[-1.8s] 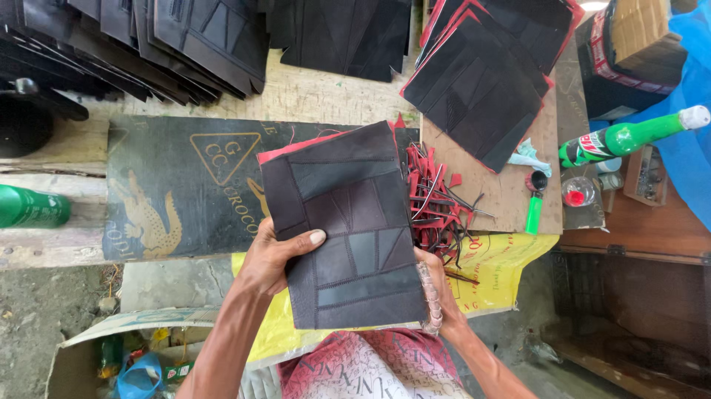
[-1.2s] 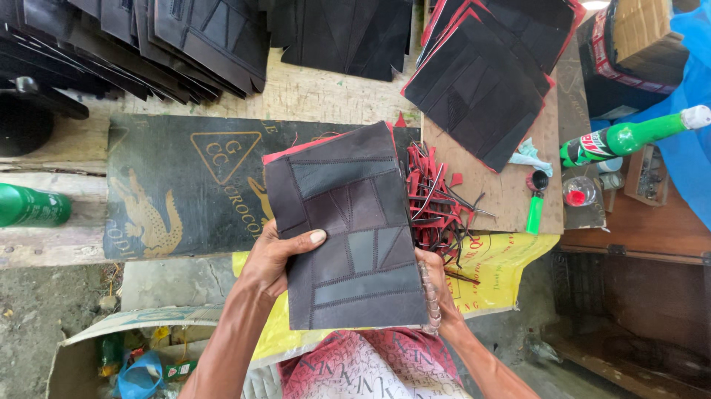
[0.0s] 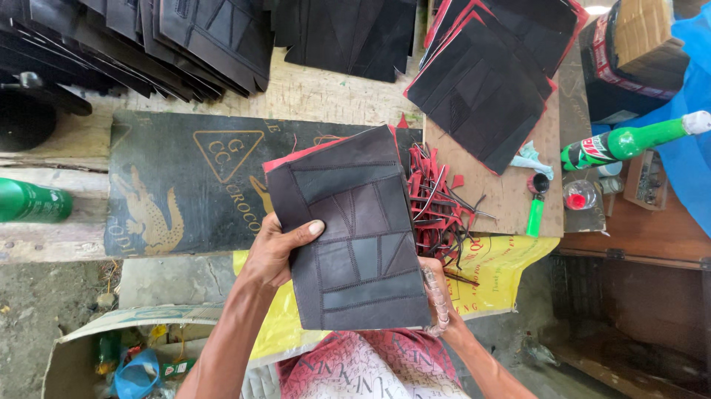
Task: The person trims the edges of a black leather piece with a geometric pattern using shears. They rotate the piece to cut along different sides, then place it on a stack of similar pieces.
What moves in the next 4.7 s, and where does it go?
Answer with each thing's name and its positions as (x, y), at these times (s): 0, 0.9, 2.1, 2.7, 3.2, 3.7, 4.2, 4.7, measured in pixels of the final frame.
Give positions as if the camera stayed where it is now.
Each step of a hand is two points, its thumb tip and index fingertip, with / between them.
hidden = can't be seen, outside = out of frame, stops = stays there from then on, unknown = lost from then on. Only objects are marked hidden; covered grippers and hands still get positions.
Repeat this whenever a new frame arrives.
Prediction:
black patchwork leather piece: (349, 231) (354, 243) (357, 248) (363, 267) (329, 200) (314, 170) (315, 163) (307, 161)
shears with wrapped handle: (422, 264) (425, 262) (426, 266) (429, 253) (470, 194) (432, 187) (438, 186) (436, 193)
left hand: (318, 225)/(323, 208) (323, 234)/(327, 217) (326, 241)/(330, 223) (333, 252)/(337, 232) (198, 176)/(280, 162) (345, 205)/(344, 182) (363, 204)/(350, 179) (360, 198)/(345, 171)
right hand: (399, 271)/(397, 280) (399, 265)/(395, 264) (401, 272)/(406, 277) (405, 256)/(406, 264) (438, 199)/(447, 213) (395, 207)/(405, 224) (403, 208)/(407, 215) (399, 214)/(405, 232)

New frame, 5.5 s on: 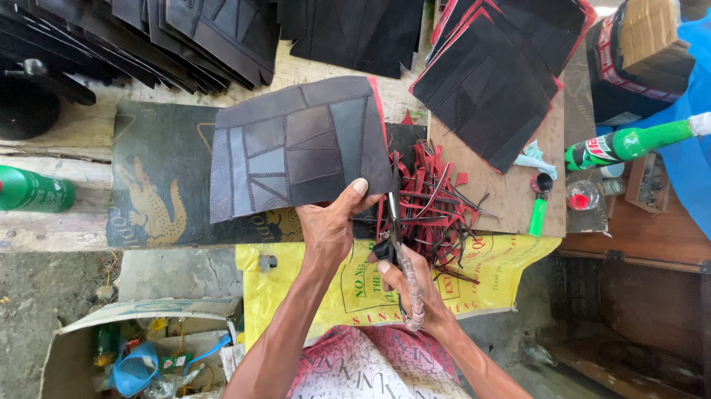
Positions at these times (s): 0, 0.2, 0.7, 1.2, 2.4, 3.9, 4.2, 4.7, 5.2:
black patchwork leather piece: (301, 149) (301, 149) (299, 150) (305, 150) (305, 167) (333, 202) (338, 202) (333, 202) (341, 207)
shears with wrapped handle: (396, 237) (395, 237) (396, 237) (399, 238) (406, 241) (430, 245) (428, 243) (427, 240) (434, 224)
left hand: (361, 181)/(346, 157) (359, 181)/(342, 156) (362, 182)/(345, 160) (351, 184)/(340, 164) (367, 204)/(363, 188) (372, 248)/(385, 253) (371, 247)/(384, 251) (371, 245)/(383, 249) (377, 253)/(387, 256)
right hand: (382, 264)/(374, 260) (382, 264)/(375, 262) (384, 263)/(381, 272) (389, 267)/(387, 280) (393, 262)/(392, 277) (404, 254)/(402, 257) (405, 257)/(405, 264) (406, 257)/(404, 265) (412, 250)/(413, 256)

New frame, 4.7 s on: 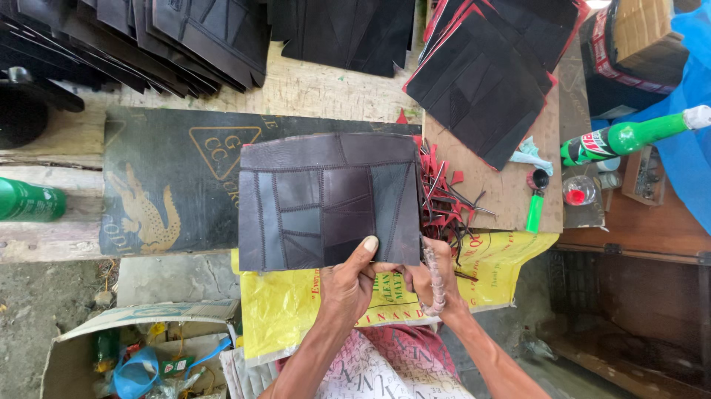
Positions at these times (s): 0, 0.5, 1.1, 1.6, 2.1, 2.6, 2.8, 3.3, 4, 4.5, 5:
black patchwork leather piece: (330, 202) (338, 207) (331, 203) (332, 191) (332, 167) (325, 160) (328, 158) (322, 155) (326, 154) (312, 145) (310, 149)
shears with wrapped handle: (424, 238) (431, 222) (433, 211) (450, 188) (427, 191) (435, 179) (437, 175) (431, 173) (435, 173) (402, 234) (395, 232)
left hand: (369, 244)/(381, 248) (375, 252)/(385, 255) (368, 244)/(374, 249) (326, 229)/(323, 205) (355, 210)/(341, 191) (359, 200)/(340, 178) (358, 201)/(338, 178) (359, 189)/(340, 170) (362, 188)/(343, 166) (355, 176)/(340, 160) (356, 181)/(336, 167)
right hand: (404, 256)/(403, 263) (410, 249)/(411, 255) (416, 238)/(412, 253) (417, 207)/(424, 206) (393, 220)/(396, 231) (396, 205)/(395, 203) (398, 202)/(397, 204) (403, 194)/(404, 202) (402, 197)/(403, 204) (390, 264)/(381, 265) (379, 256)/(384, 260)

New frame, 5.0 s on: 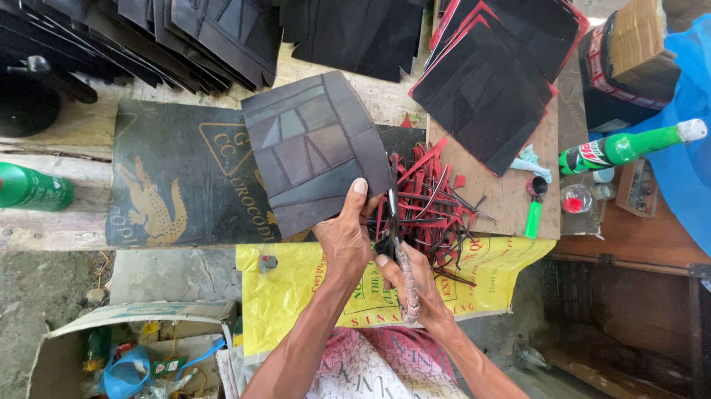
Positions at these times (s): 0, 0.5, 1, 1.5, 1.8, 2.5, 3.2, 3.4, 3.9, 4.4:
black patchwork leather piece: (315, 152) (318, 152) (320, 152) (321, 158) (313, 164) (319, 175) (334, 177) (338, 185) (315, 171) (319, 177)
shears with wrapped handle: (396, 235) (396, 235) (398, 235) (397, 242) (395, 247) (399, 252) (406, 249) stops
left hand: (360, 183)/(340, 169) (363, 184)/(337, 168) (365, 186)/(340, 171) (362, 199)/(342, 183) (360, 209)/(360, 204) (364, 220)/(359, 211) (319, 263)/(304, 214) (247, 238)/(288, 198) (322, 222)/(316, 189) (321, 230)/(311, 194)
right hand: (380, 258)/(384, 263) (384, 257)/(384, 267) (389, 264)/(388, 274) (389, 273)/(386, 283) (386, 275)/(386, 286) (393, 280)/(390, 284) (397, 275)/(395, 290) (407, 280)/(405, 292) (399, 282)/(401, 295) (397, 274)/(395, 281)

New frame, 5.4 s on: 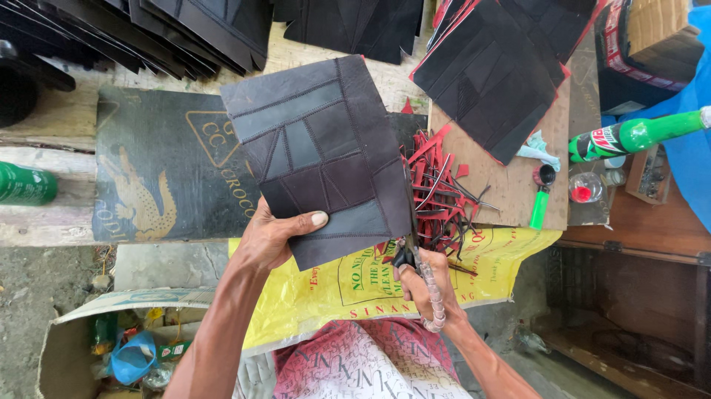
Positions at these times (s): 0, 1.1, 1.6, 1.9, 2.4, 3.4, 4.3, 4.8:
black patchwork leather piece: (319, 160) (327, 161) (330, 165) (330, 166) (329, 166) (327, 167) (334, 183) (332, 185)
left hand: (320, 217)/(308, 177) (328, 216)/(313, 172) (329, 217)/(311, 174) (327, 218)/(311, 175) (326, 219)/(308, 176) (315, 204)/(311, 176) (325, 218)/(322, 195) (324, 218)/(324, 195)

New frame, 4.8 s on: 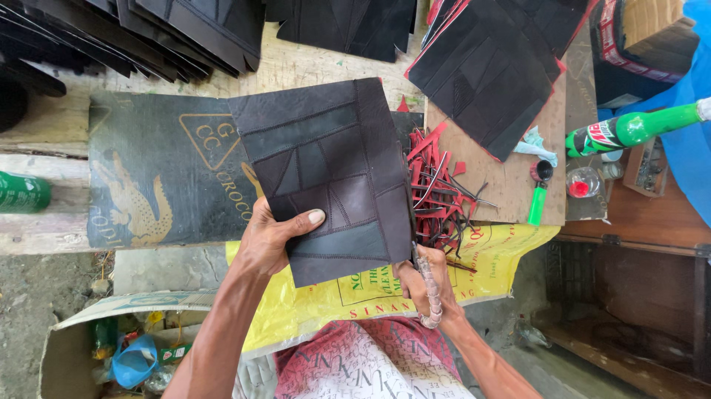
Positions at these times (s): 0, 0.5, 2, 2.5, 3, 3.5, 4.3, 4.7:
black patchwork leather piece: (325, 182) (324, 182) (331, 195) (330, 198) (335, 207) (334, 207) (334, 217) (336, 225)
left hand: (319, 215)/(318, 193) (319, 216)/(318, 189) (323, 229)/(322, 200) (320, 220)/(318, 185) (325, 227)/(319, 191) (323, 228)/(318, 193) (319, 224)/(316, 190) (323, 232)/(322, 198)
right hand: (402, 267)/(401, 273) (400, 264)/(397, 270) (402, 270)/(404, 279) (407, 274)/(402, 276) (401, 255)/(392, 251) (402, 261)/(400, 264) (404, 271)/(404, 275) (399, 258)/(396, 256)

